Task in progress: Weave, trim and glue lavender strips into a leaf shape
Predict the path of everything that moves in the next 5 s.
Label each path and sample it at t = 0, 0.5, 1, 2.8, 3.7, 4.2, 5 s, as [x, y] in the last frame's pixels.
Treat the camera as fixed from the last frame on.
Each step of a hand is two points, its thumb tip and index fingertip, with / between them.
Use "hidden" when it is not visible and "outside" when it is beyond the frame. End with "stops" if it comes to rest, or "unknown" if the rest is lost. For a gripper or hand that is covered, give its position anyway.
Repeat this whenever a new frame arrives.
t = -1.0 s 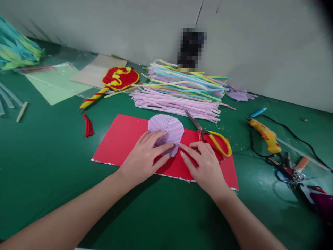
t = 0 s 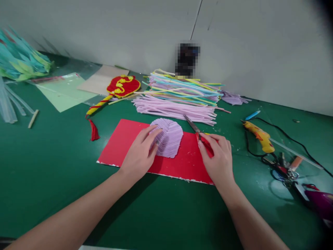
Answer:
red and yellow handled scissors: [203, 138] [202, 139] [205, 138] [244, 154] stops
pale lavender pipe cleaner strip: hidden hidden hidden hidden hidden [180, 91] [234, 142]
left hand: [156, 143]/[163, 130] [151, 139]/[148, 126] [150, 139]/[147, 126] [110, 111]/[111, 104] [153, 110]/[155, 111] [152, 84]/[156, 84] [168, 137]/[174, 137]
right hand: [203, 144]/[201, 134] [204, 144]/[204, 135] [209, 145]/[212, 131] [207, 155]/[212, 143] [207, 154]/[211, 142] [207, 154]/[211, 142] [216, 138]/[199, 135]

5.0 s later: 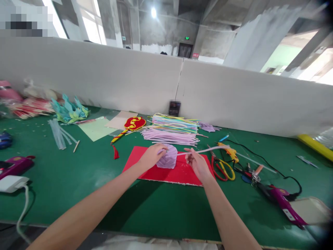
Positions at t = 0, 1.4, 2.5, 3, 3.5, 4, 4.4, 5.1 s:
lavender woven leaf: [166, 156] [174, 151] [168, 166] stops
pale lavender pipe cleaner strip: [202, 151] [210, 156] [210, 157] [210, 157] [197, 151] [193, 145] [189, 143] [191, 148]
left hand: [166, 151]/[169, 151] [170, 138]/[170, 135] [165, 153]/[166, 149] [160, 152]/[164, 149] [166, 147]/[169, 144] [169, 148]/[169, 150] [167, 144]/[169, 145] [165, 138]/[168, 137]
right hand: [192, 149]/[185, 150] [208, 150]/[205, 150] [207, 150]/[204, 150] [206, 150]/[203, 151] [195, 147]/[190, 148] [192, 141]/[188, 144] [190, 141]/[184, 145] [178, 145]/[176, 145]

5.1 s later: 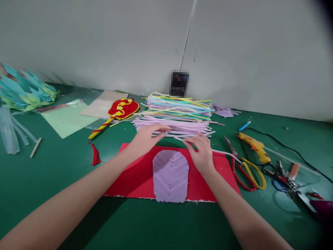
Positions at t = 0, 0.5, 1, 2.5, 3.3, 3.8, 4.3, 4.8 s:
left hand: [166, 134]/[171, 131] [133, 102]/[139, 98] [192, 173]/[202, 171] [175, 154]/[175, 156] [170, 147]/[171, 149] [169, 145]/[170, 148] [174, 151]/[175, 150] [175, 152]/[173, 152]
right hand: [186, 142]/[184, 142] [185, 143]/[183, 143] [185, 143]/[183, 143] [181, 153]/[176, 155] [177, 151]/[174, 151] stops

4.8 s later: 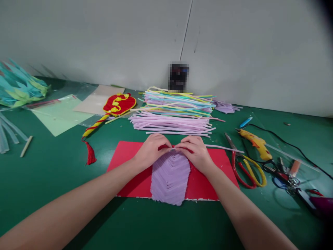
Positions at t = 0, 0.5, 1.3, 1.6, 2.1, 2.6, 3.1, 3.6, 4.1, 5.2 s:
pale lavender pipe cleaner strip: [209, 146] [211, 151] [211, 150] [210, 151] [213, 148] [215, 151] [212, 150] [210, 147] [208, 144] [208, 144]
left hand: [173, 150]/[171, 150] [171, 147]/[170, 148] [175, 152]/[174, 152] [175, 157]/[175, 159] [174, 149]/[168, 147] [174, 156]/[169, 150] [174, 151]/[172, 146] [172, 149]/[172, 145] [173, 148]/[171, 145] [170, 144]/[172, 143]
right hand: [177, 149]/[175, 147] [177, 148]/[176, 147] [179, 150]/[176, 151] [178, 155]/[175, 158] [182, 146]/[179, 148] [185, 143]/[180, 142] [182, 148]/[178, 148] [185, 149]/[179, 149] [184, 151]/[177, 149] [185, 146]/[178, 145]

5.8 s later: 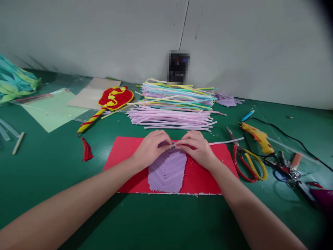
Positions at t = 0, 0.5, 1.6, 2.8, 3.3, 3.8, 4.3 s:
pale lavender pipe cleaner strip: [209, 144] [210, 142] [211, 140] [208, 137] stops
left hand: [174, 146]/[171, 147] [173, 147]/[174, 148] [173, 144]/[173, 144] [174, 154]/[175, 155] [165, 133]/[164, 139] [168, 137]/[164, 144] [173, 143]/[172, 145]
right hand: [177, 147]/[174, 145] [177, 149]/[176, 149] [179, 144]/[176, 144] [180, 151]/[176, 153] [181, 143]/[179, 144] stops

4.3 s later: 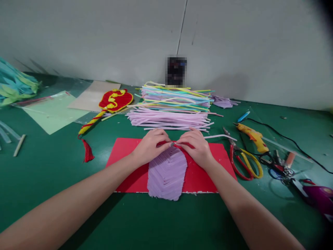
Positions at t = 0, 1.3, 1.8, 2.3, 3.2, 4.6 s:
red and yellow handled scissors: [238, 153] [237, 150] [211, 147] [205, 152] [194, 162] [205, 172]
pale lavender pipe cleaner strip: [206, 138] [169, 119] [201, 131] [199, 89] [209, 159] [179, 179]
left hand: [172, 144]/[171, 146] [157, 126]/[156, 130] [165, 132]/[165, 135] [154, 113]/[157, 119] [164, 123]/[168, 120] [181, 137]/[177, 147]
right hand: [179, 143]/[177, 144] [238, 158]/[245, 148] [197, 141]/[198, 139] unknown

